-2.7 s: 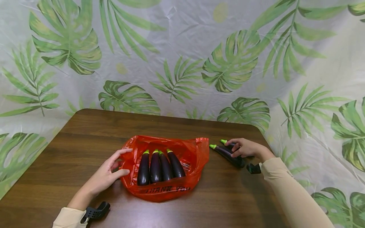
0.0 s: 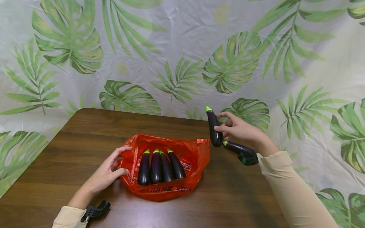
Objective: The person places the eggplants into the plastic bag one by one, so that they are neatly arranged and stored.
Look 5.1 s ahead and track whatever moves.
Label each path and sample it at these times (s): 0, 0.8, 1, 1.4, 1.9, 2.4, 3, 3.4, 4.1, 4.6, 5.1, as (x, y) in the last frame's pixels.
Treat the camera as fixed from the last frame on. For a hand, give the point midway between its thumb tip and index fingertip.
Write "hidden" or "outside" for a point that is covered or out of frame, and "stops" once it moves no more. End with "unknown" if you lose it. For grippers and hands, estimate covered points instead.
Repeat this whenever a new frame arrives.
dark purple eggplant with green stem: (214, 128) (195, 128) (192, 129) (186, 133) (180, 138) (173, 143) (163, 160) (158, 166) (153, 167) (149, 167) (149, 167)
right hand: (217, 122) (198, 120) (195, 121) (188, 124) (182, 130) (173, 135) (163, 151) (158, 156) (152, 157) stops

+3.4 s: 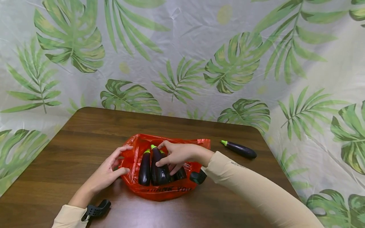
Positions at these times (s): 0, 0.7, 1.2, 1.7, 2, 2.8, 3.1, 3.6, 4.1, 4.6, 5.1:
dark purple eggplant with green stem: (159, 166) (153, 167) (150, 167) stops
right hand: (159, 156) (153, 157) (151, 157) (152, 157) (153, 154) (161, 142) (165, 136) (181, 126) (196, 122) (210, 122) (222, 126)

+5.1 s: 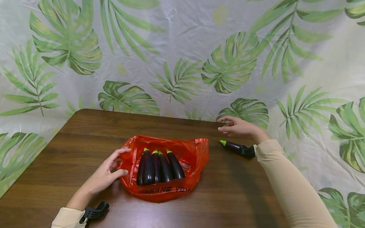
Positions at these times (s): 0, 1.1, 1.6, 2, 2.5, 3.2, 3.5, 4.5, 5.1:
dark purple eggplant with green stem: (237, 149) (237, 149) (237, 147) (236, 150) (234, 152) (232, 154) (229, 152) (224, 138) (221, 131)
right hand: (220, 125) (237, 139) (239, 144) (239, 147) (237, 151) (233, 151) (231, 149) (227, 136) (226, 129)

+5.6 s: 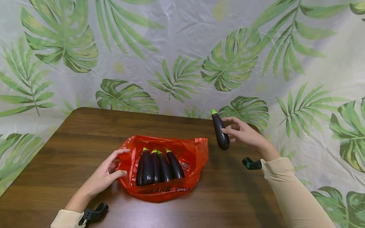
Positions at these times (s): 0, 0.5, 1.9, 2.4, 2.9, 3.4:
dark purple eggplant with green stem: (220, 130) (218, 126) (198, 129) (182, 143) (175, 160) hidden
right hand: (224, 125) (222, 120) (202, 122) (184, 135) (176, 151) unknown

